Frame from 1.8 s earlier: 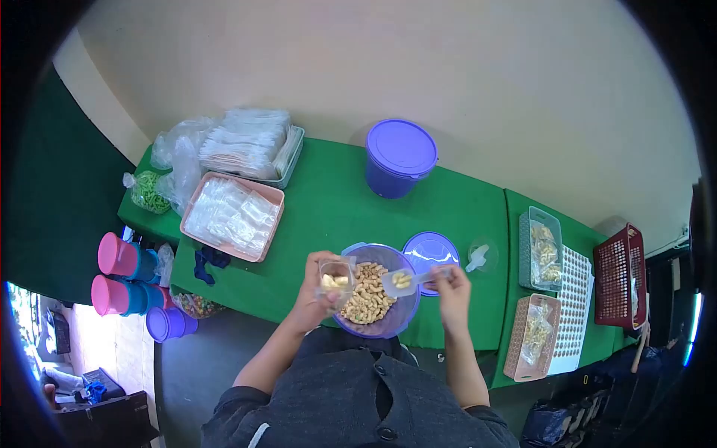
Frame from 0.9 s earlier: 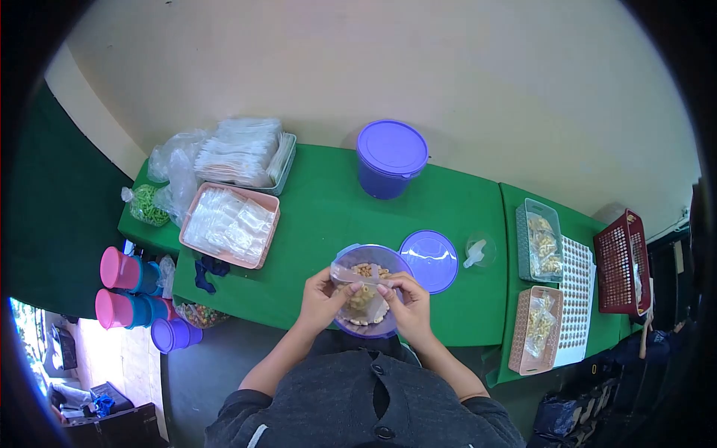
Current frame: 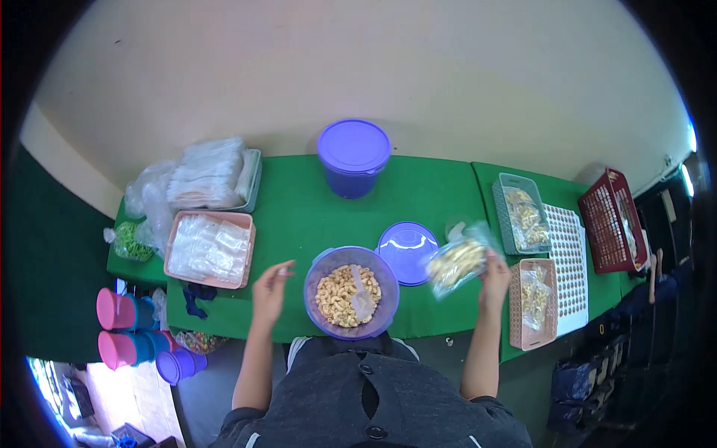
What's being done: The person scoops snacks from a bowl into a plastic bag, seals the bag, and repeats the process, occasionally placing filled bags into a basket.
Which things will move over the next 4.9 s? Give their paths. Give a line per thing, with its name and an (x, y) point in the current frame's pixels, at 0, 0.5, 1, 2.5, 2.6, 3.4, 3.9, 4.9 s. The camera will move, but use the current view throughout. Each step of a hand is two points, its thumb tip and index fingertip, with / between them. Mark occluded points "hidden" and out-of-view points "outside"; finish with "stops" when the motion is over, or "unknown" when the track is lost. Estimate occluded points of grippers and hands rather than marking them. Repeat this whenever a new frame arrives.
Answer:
clear zip bag: (459, 262) (534, 299) stops
clear zip bag: hidden hidden hidden (326, 279) (325, 287) (327, 290) (334, 319) (254, 317)
left hand: (284, 269)/(291, 263) (237, 264)/(225, 251) (242, 276)/(222, 254) (299, 288)/(245, 260) (324, 299)/(280, 263) (346, 307)/(324, 291) (359, 346)/(314, 324) (261, 314)/(233, 304)
right hand: (489, 254)/(485, 253) (516, 290)/(503, 288) (468, 246)/(457, 242) (348, 286)/(353, 285) (341, 295)/(350, 294) (342, 301)/(353, 297) (349, 262)/(338, 282) (362, 285)/(362, 283)

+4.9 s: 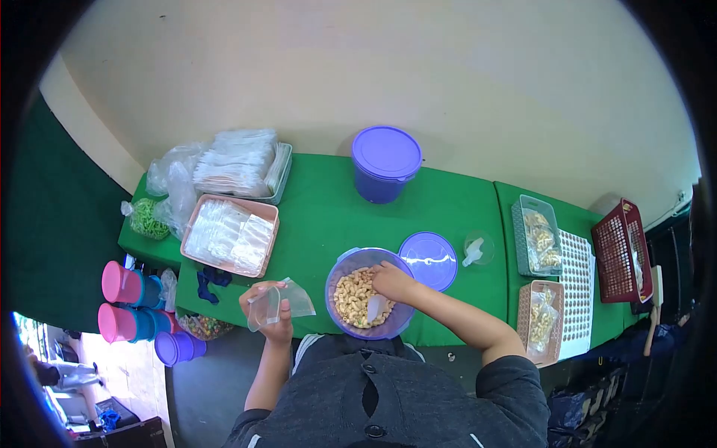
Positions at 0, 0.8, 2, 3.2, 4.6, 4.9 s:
clear plastic scoop: (376, 305) (363, 297) (389, 277) (362, 304) (404, 294) (393, 308)
clear zip bag: (280, 304) (308, 289) (359, 286) (313, 279) (373, 294) (364, 302)
left hand: (289, 301)/(260, 289) (329, 302)/(318, 267) (382, 304)/(373, 262) (326, 277)/(299, 251) (378, 313)/(385, 270) (362, 322)/(380, 279)
right hand: (381, 288)/(382, 286) (376, 291)/(374, 291) (413, 270)/(409, 253) (369, 279)/(369, 282) (461, 295)/(449, 289) (437, 320)/(438, 310)

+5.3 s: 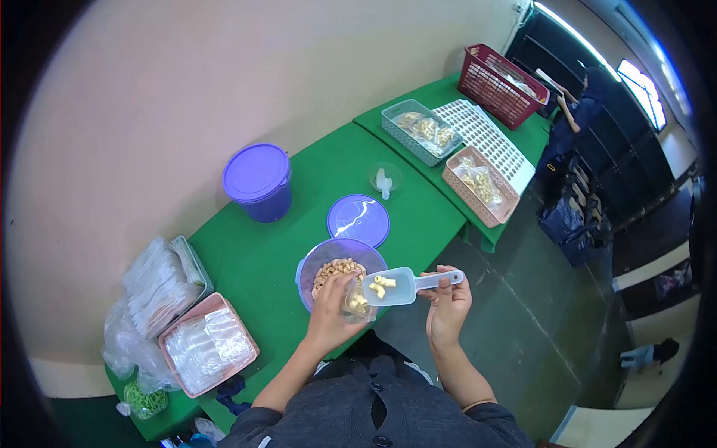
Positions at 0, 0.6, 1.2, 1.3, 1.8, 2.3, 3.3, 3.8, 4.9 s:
clear plastic scoop: (393, 287) (378, 281) (350, 300) stops
clear zip bag: (357, 302) (296, 328) (291, 371) (291, 377) (301, 374) (296, 374) (478, 183) stops
left hand: (372, 314)/(360, 272) (323, 328)/(287, 293) (277, 366)/(284, 329) (273, 378)/(273, 327) (273, 361)/(293, 339) (281, 362)/(283, 353) (232, 355)/(201, 347) (218, 354)/(207, 354) (299, 343)/(256, 340)
right hand: (446, 277)/(439, 268) (418, 281)/(411, 279) (296, 352)/(290, 335) (291, 351)/(291, 344) (306, 341)/(311, 340) (296, 360)/(292, 353) (477, 202)/(484, 203) (382, 191)/(379, 181) (326, 293)/(329, 293)

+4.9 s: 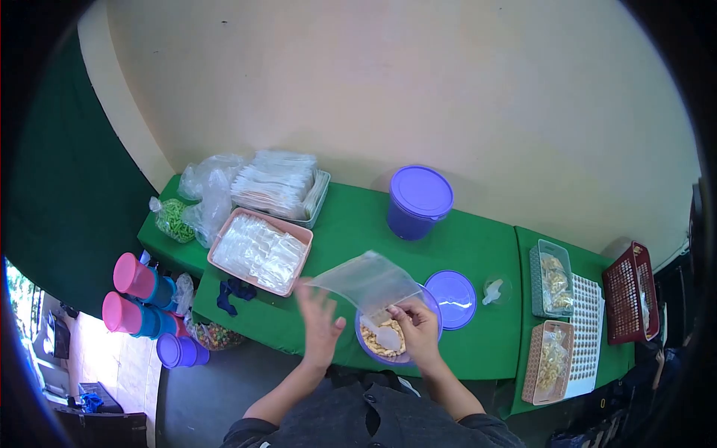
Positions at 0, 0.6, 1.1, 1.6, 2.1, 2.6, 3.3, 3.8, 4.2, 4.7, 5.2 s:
clear plastic scoop: (385, 336) (385, 336) (385, 336) (385, 336) hidden hidden (404, 309) (387, 330) (385, 311) (414, 300) (420, 290)
open purple snack tub: (398, 324) (398, 324) (398, 324) (398, 324) (398, 324) (398, 324) (403, 322) (406, 317) (395, 304) stops
clear zip bag: (365, 283) (378, 330) (380, 315) (393, 306) (377, 326) (340, 291) (374, 307) (375, 302) (346, 287) (344, 290) (378, 296)
left hand: (339, 315)/(311, 282) (389, 349)/(397, 318) (408, 341)/(425, 301) (399, 318)/(405, 297) (405, 334)/(401, 308) (359, 292)/(349, 276) (385, 319)/(381, 293) (388, 313)/(383, 289) (364, 288)/(352, 272) (370, 303)/(369, 273) (405, 315)/(405, 279)
right hand: (390, 311)/(391, 313) (386, 346)/(394, 348) (400, 325)/(410, 319) (421, 307)/(420, 305) (403, 295)/(391, 307) (367, 337)/(364, 331) (415, 327)/(414, 313) (388, 333)/(388, 329) (406, 313)/(408, 313) (434, 299)/(437, 297) (442, 294)/(442, 278)

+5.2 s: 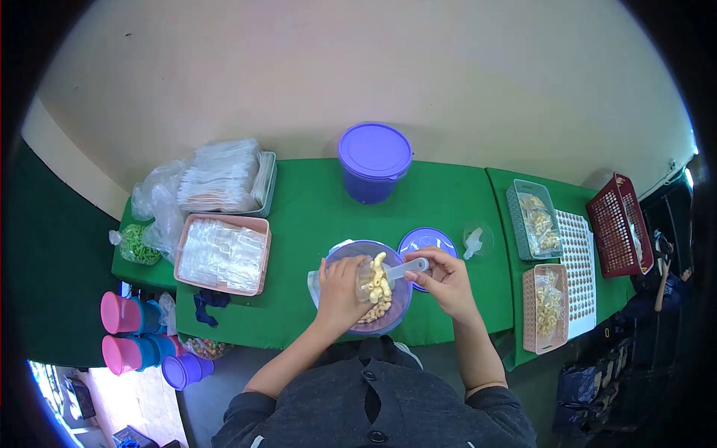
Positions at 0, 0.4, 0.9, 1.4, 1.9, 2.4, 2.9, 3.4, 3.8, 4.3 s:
clear plastic scoop: (383, 274) (403, 264) (366, 280) (350, 296) (384, 269) (380, 278) (385, 275) hidden hidden hidden
clear zip bag: (342, 284) (372, 277) (273, 267) (265, 285) (327, 285) (343, 287) (319, 277) (359, 301) (359, 307) (374, 310)
left hand: (376, 298)/(367, 259) (396, 290)/(382, 247) (261, 256)/(239, 242) (273, 276)/(247, 258) (345, 295)/(333, 263) (361, 304)/(349, 267) (302, 273)/(307, 255) (350, 290)/(349, 283) (350, 293)/(352, 289) (380, 303)/(380, 299)
right hand: (409, 276)/(407, 256) (432, 261)/(438, 232) (386, 253)/(383, 249) (359, 268)/(356, 267) (437, 239)/(425, 235) (432, 251)/(422, 245) (411, 261)/(408, 257) (360, 299)/(359, 285) (369, 297)/(369, 290) (405, 305)/(400, 299)

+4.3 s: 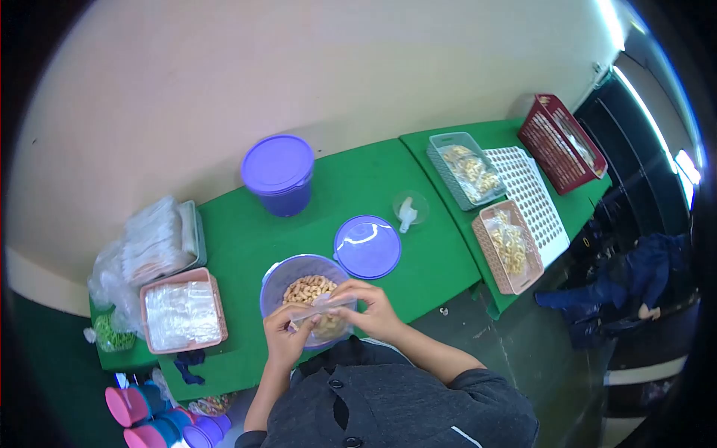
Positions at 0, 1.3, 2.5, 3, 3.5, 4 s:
clear zip bag: (324, 318) (517, 244) stops
clear zip bag: hidden hidden (267, 292) (259, 314) (293, 307) (311, 326)
left hand: (314, 314)/(313, 309) (201, 328)/(172, 314) (300, 309)/(287, 293) (294, 311)/(270, 290) (330, 310)/(320, 298) (326, 332)/(290, 305)
right hand: (336, 308)/(331, 303) (486, 258)/(499, 255) (320, 294)/(314, 283) (320, 312)/(315, 303) (326, 324)/(337, 318) (324, 322)/(330, 324)

